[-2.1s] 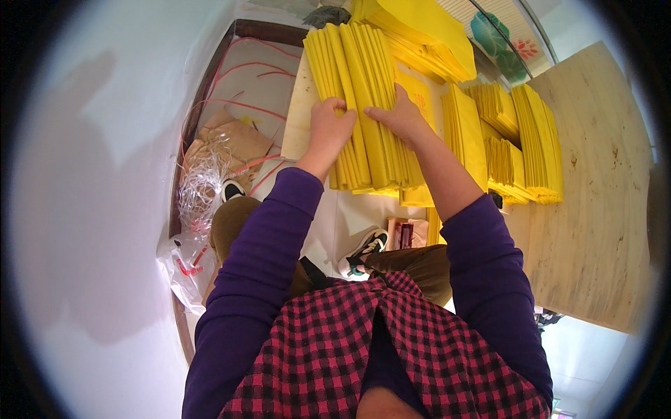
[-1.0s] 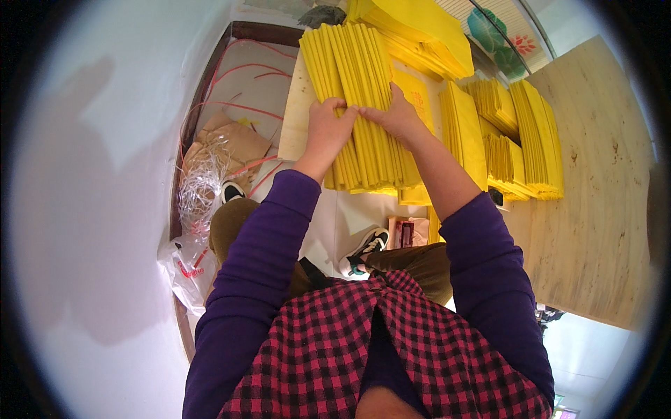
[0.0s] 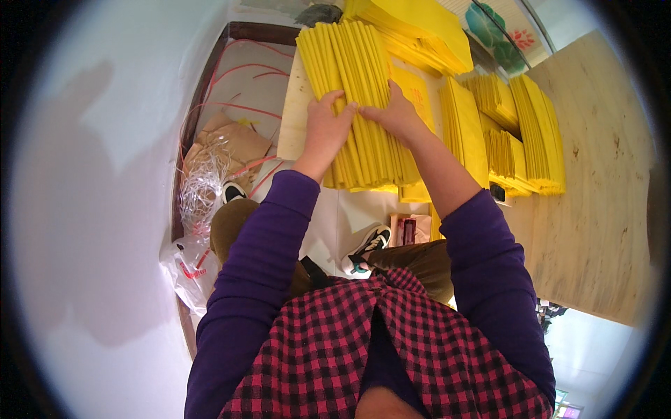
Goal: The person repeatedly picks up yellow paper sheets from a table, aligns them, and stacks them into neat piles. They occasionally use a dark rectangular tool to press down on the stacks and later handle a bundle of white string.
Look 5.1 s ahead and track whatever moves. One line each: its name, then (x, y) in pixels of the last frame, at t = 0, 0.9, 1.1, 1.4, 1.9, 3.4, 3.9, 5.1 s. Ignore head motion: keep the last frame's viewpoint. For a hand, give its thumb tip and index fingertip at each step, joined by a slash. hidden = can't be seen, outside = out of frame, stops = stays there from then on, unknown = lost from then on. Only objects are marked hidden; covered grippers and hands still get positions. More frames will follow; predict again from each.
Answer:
left hand: (350, 107)/(339, 94) (350, 116)/(335, 90) (345, 116)/(338, 88) (345, 117)/(343, 94) (353, 116)/(341, 95) (360, 122)/(358, 107) (356, 121)/(361, 109) (371, 120)/(362, 116)
right hand: (361, 111)/(388, 84) (364, 111)/(388, 86) (364, 111)/(388, 87) (364, 111)/(388, 87) (371, 109)/(388, 84) (376, 108)/(389, 86) stops

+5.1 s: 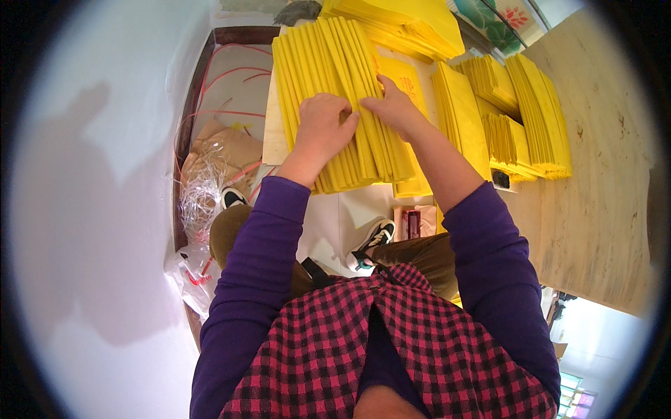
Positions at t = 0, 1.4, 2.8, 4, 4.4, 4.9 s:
left hand: (356, 115)/(346, 113) (354, 118)/(355, 100) (359, 116)/(350, 107) (355, 117)/(347, 99) (354, 117)/(345, 93) (356, 117)/(357, 107)
right hand: (362, 101)/(380, 78) (376, 101)/(380, 79) (365, 102)/(381, 82) (378, 106)/(381, 83) stops

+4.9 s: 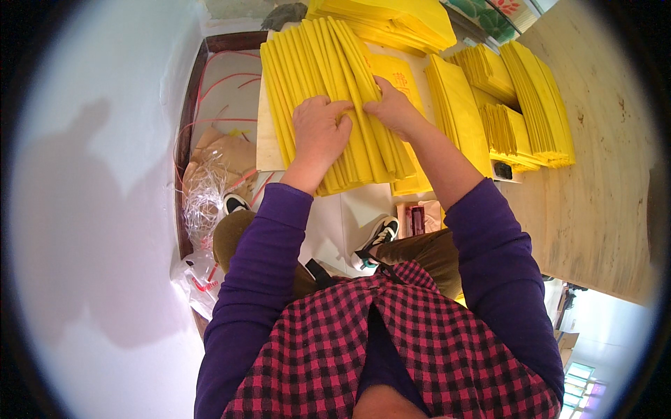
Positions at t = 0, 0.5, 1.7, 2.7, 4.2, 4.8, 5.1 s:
right hand: (366, 105)/(370, 82) (366, 97)/(372, 82) (369, 98)/(370, 82) (367, 111)/(369, 84) (372, 112)/(376, 77) (381, 96)/(383, 84) (386, 94)/(387, 94)

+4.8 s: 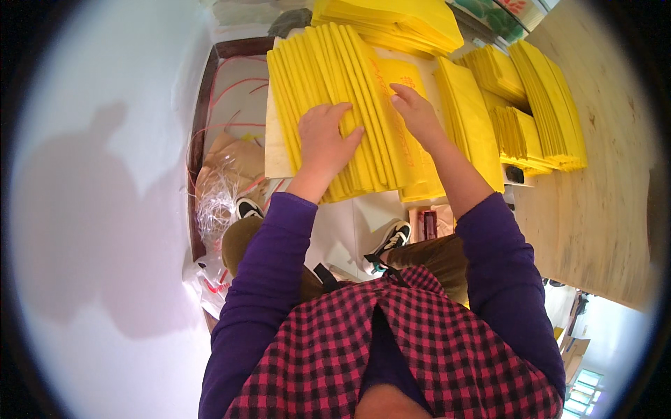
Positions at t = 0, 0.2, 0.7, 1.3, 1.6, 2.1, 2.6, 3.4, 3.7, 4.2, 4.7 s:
thick stack of folded yellow sheets: (333, 111) (334, 111) (334, 111) (330, 113) (329, 113) (338, 114) (346, 115) (346, 115) (347, 117) hidden hidden
folded yellow sheet with red print: (387, 109) (387, 108) (389, 107) (385, 107) (398, 107) (422, 122) (469, 133) (490, 133) (488, 116) stops
folded yellow sheet with red print: (415, 136) (415, 136) (415, 136) (415, 136) (415, 136) (415, 136) (415, 136) (415, 136) (415, 136) (430, 124) (458, 124)
right hand: (387, 101)/(390, 88) (393, 98)/(396, 98) (393, 93)/(392, 99) (388, 89)/(384, 93) (393, 94)/(384, 92) (418, 113)/(412, 110) (458, 123)/(452, 106) (486, 120)/(498, 105) (421, 131)/(429, 122) (417, 118)/(423, 113) (449, 111)/(450, 105)

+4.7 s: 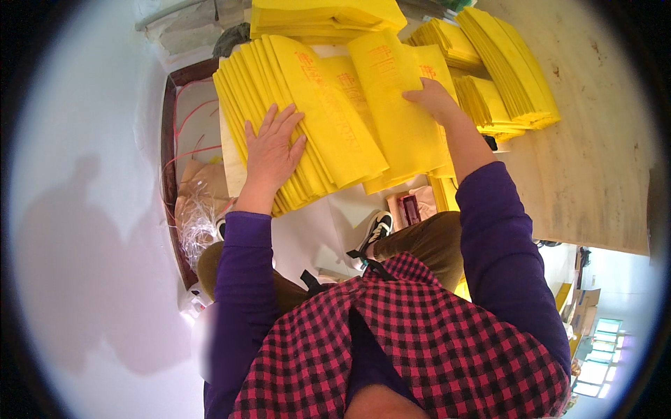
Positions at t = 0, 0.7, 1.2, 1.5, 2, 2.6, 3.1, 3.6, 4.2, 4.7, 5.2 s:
thick stack of folded yellow sheets: hidden hidden (280, 122) (285, 121) (283, 121) (286, 119) (287, 121) (299, 115) (298, 116) (265, 143) (253, 153)
folded yellow sheet with red print: (398, 105) (344, 80) (313, 101) (309, 103) (294, 104) (295, 102) (302, 104) (318, 94) (297, 91) (263, 124) (254, 145)
right hand: (403, 93)/(404, 87) (372, 79)/(366, 69) (341, 95)/(342, 90) (331, 96)/(340, 94) (324, 100)/(342, 88) (316, 89)/(330, 83) (324, 83)/(327, 86) (330, 79)/(328, 84) (317, 79)/(310, 85) (270, 94)/(274, 95) (265, 116)/(279, 97)

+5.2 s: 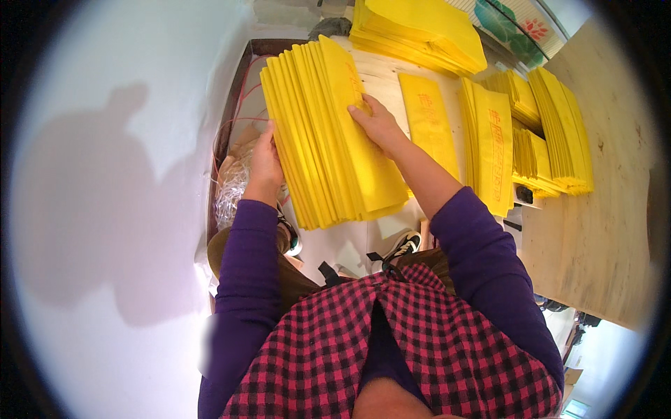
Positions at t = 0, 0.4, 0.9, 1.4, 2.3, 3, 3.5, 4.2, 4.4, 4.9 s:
thick stack of folded yellow sheets: (327, 136) (329, 135) (325, 135) (322, 137) (317, 136) (316, 137) (319, 137) (322, 136) (322, 136) (312, 171)
folded yellow sheet with red print: (495, 145) (495, 145) (495, 145) (495, 145) (492, 153) (497, 165) (503, 156) (552, 47) (376, 54) (313, 109)
folded yellow sheet with red print: (359, 126) (355, 125) (338, 128) (327, 132) (306, 129) (307, 129) (320, 135) (328, 131) (327, 130) hidden
left hand: (270, 121)/(286, 119) (275, 122)/(276, 123) (285, 117)/(279, 116) (303, 127)/(283, 113) (294, 126)/(283, 113) (294, 125)/(286, 111) (299, 125)/(281, 109) (303, 123)/(285, 113) (305, 124)/(287, 113) (298, 120)/(297, 110)
right hand: (350, 108)/(363, 96) (342, 108)/(365, 103) (331, 121)/(355, 92) (421, 109)/(437, 95) (504, 206)/(502, 208) (499, 213)/(497, 210) (519, 208)/(516, 203) (545, 54)/(525, 28) (405, 98)/(398, 81) (354, 150)/(354, 136)

